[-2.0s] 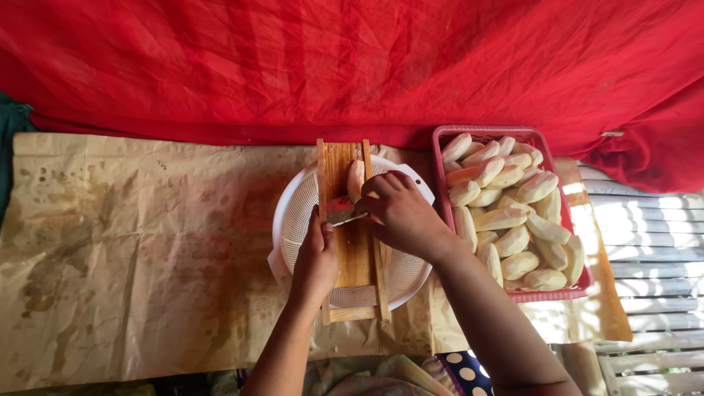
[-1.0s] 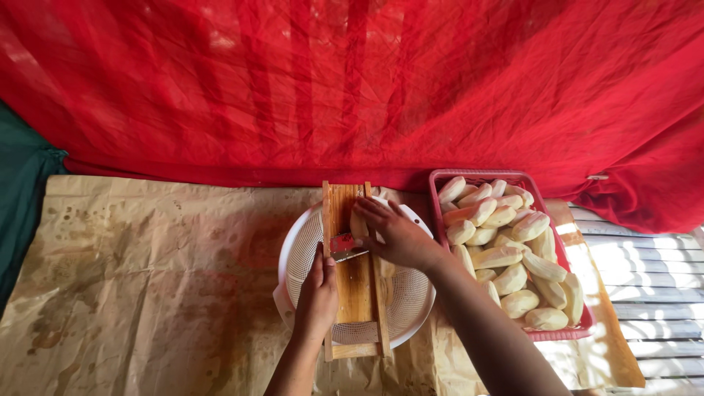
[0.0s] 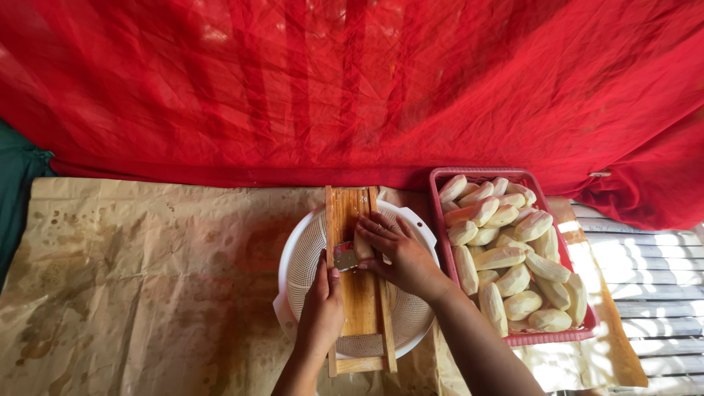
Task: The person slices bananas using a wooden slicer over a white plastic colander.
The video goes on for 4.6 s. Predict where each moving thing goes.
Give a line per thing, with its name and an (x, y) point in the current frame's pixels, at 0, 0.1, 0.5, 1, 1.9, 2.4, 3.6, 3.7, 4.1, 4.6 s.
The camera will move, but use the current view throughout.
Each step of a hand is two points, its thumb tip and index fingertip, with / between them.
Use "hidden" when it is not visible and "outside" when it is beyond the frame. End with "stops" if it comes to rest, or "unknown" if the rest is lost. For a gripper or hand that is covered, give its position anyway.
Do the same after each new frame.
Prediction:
peeled banana piece: (363, 243) (362, 245) (362, 294) (362, 259) (359, 231) (359, 220) (363, 296) (362, 291) (361, 279) (362, 250)
right hand: (358, 265)/(357, 223) (359, 265)/(356, 223) (358, 321)/(357, 274) (358, 280)/(356, 239) (368, 262)/(363, 254) (367, 269)/(364, 256) (368, 309)/(356, 263) (370, 316)/(360, 270) (364, 294)/(359, 256) (360, 269)/(357, 232)

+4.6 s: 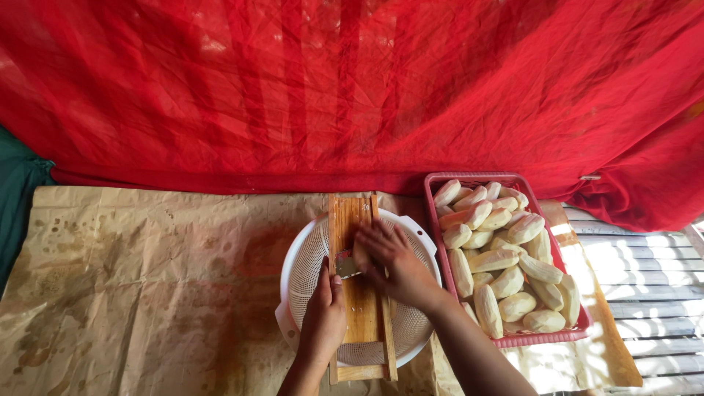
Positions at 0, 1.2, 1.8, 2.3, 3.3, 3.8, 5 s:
peeled banana piece: (362, 253) (363, 241) (364, 292) (360, 240) (361, 263) (358, 306) (367, 287)
right hand: (360, 272)/(357, 236) (360, 260)/(358, 225) (367, 314)/(361, 274) (359, 254)/(356, 220) (363, 278)/(356, 247) (361, 321)/(353, 284) (367, 302)/(363, 271)

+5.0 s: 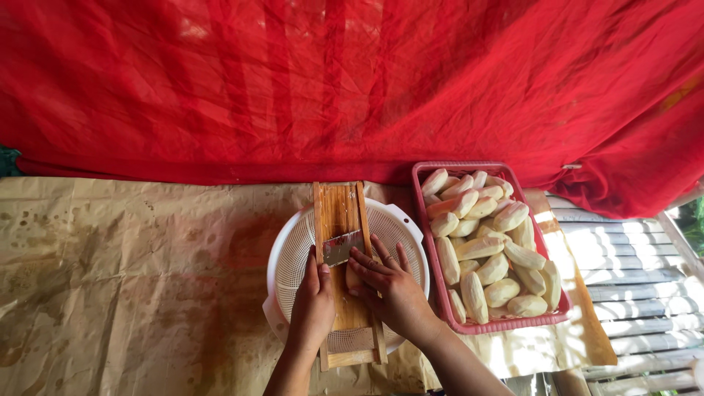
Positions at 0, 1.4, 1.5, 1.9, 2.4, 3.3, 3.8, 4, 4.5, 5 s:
wooden slicer: (347, 274) (297, 263) (293, 263) (333, 267) (341, 274) stops
peeled banana piece: (353, 277) (313, 204) (313, 204) (313, 204) (347, 281) (347, 244) (346, 273) (343, 273) (338, 251) (342, 285)
left hand: (324, 264)/(314, 243) (268, 241)/(282, 239) (266, 243)/(281, 241) (310, 256)/(304, 236) (320, 259)/(311, 240) stops
right hand: (354, 293)/(349, 262) (354, 258)/(350, 258) (350, 255)/(351, 255) (383, 204)/(379, 194) (344, 290)/(341, 257) (346, 259)/(344, 231) (343, 291)/(342, 256) (341, 288)/(339, 253) (337, 269)/(335, 239) (344, 293)/(338, 262)

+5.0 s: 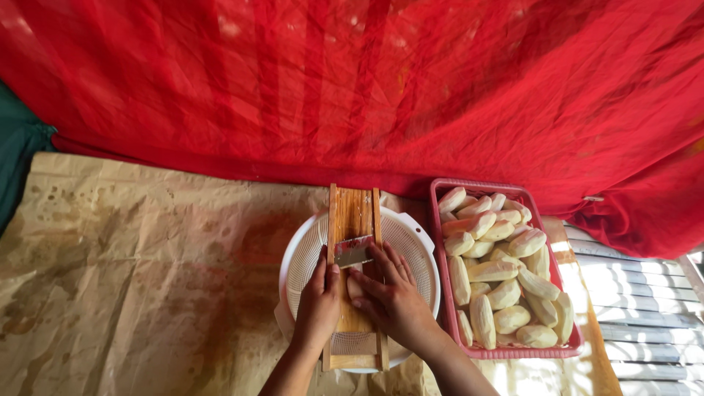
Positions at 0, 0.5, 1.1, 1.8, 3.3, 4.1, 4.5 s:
peeled banana piece: (355, 288) (364, 277) (385, 263) (362, 278) (358, 249) (359, 245) (358, 265)
left hand: (336, 263)/(328, 241) (337, 263)/(327, 242) (351, 267)/(350, 242) (334, 262)/(315, 239) (334, 269)/(329, 251) (333, 268)/(328, 248) (333, 264)/(327, 245)
right hand: (356, 297)/(353, 265) (368, 311)/(362, 281) (400, 266)/(389, 261) (370, 303)/(356, 272) (353, 266)/(353, 243) (353, 255)/(354, 234) (357, 268)/(360, 246)

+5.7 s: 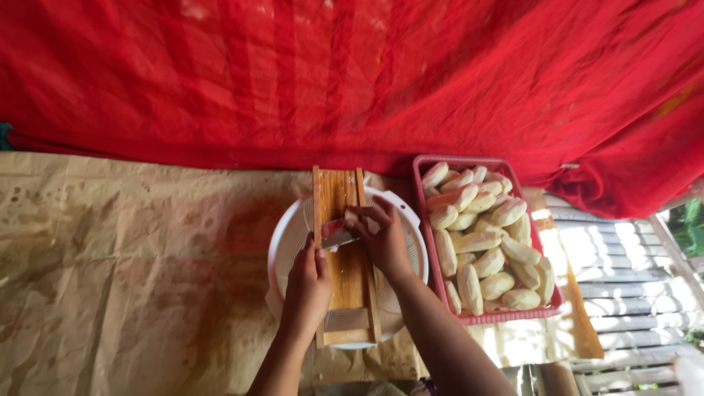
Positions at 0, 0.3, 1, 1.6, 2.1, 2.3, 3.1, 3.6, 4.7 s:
wooden slicer: (344, 255) (343, 262) (344, 264) (344, 258) (344, 261) (347, 257) (347, 258) (280, 256) (339, 269)
peeled banana piece: (351, 219) (349, 258) (349, 233) (350, 252) (350, 231) (350, 248) (369, 190) hidden hidden
long peeled banana: (442, 201) (442, 201) (442, 201) (442, 201) (442, 201) (442, 201) (442, 201) (442, 201) (453, 218)
left hand: (320, 256)/(313, 238) (321, 254)/(319, 238) (321, 252)/(312, 234) (321, 253)/(317, 235) (321, 253)/(314, 234) (323, 252)/(319, 234) (320, 256)/(315, 235) (263, 252)/(284, 249) (314, 261)/(310, 245)
right hand: (349, 231)/(355, 215) (348, 266)/(352, 248) (347, 234)/(350, 221) (346, 257)/(352, 246) (346, 231)/(352, 226) (344, 246)/(348, 237) (356, 191)/(360, 179) (382, 166)/(389, 167) (453, 218)/(458, 206)

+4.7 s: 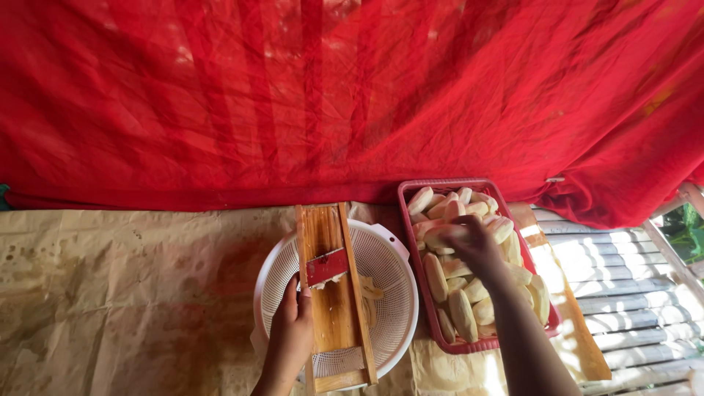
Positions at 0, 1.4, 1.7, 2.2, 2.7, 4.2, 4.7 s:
whole peeled banana: (453, 212) (453, 212) (453, 208) (399, 241) (355, 308) (339, 233) (341, 228)
long peeled banana: (442, 236) (428, 228) stops
right hand: (443, 236)/(447, 223) (406, 274)/(422, 242) (448, 213)/(466, 200) (416, 225)/(399, 224) (346, 315)/(359, 278) (335, 238)/(348, 207) (335, 236)/(344, 207)

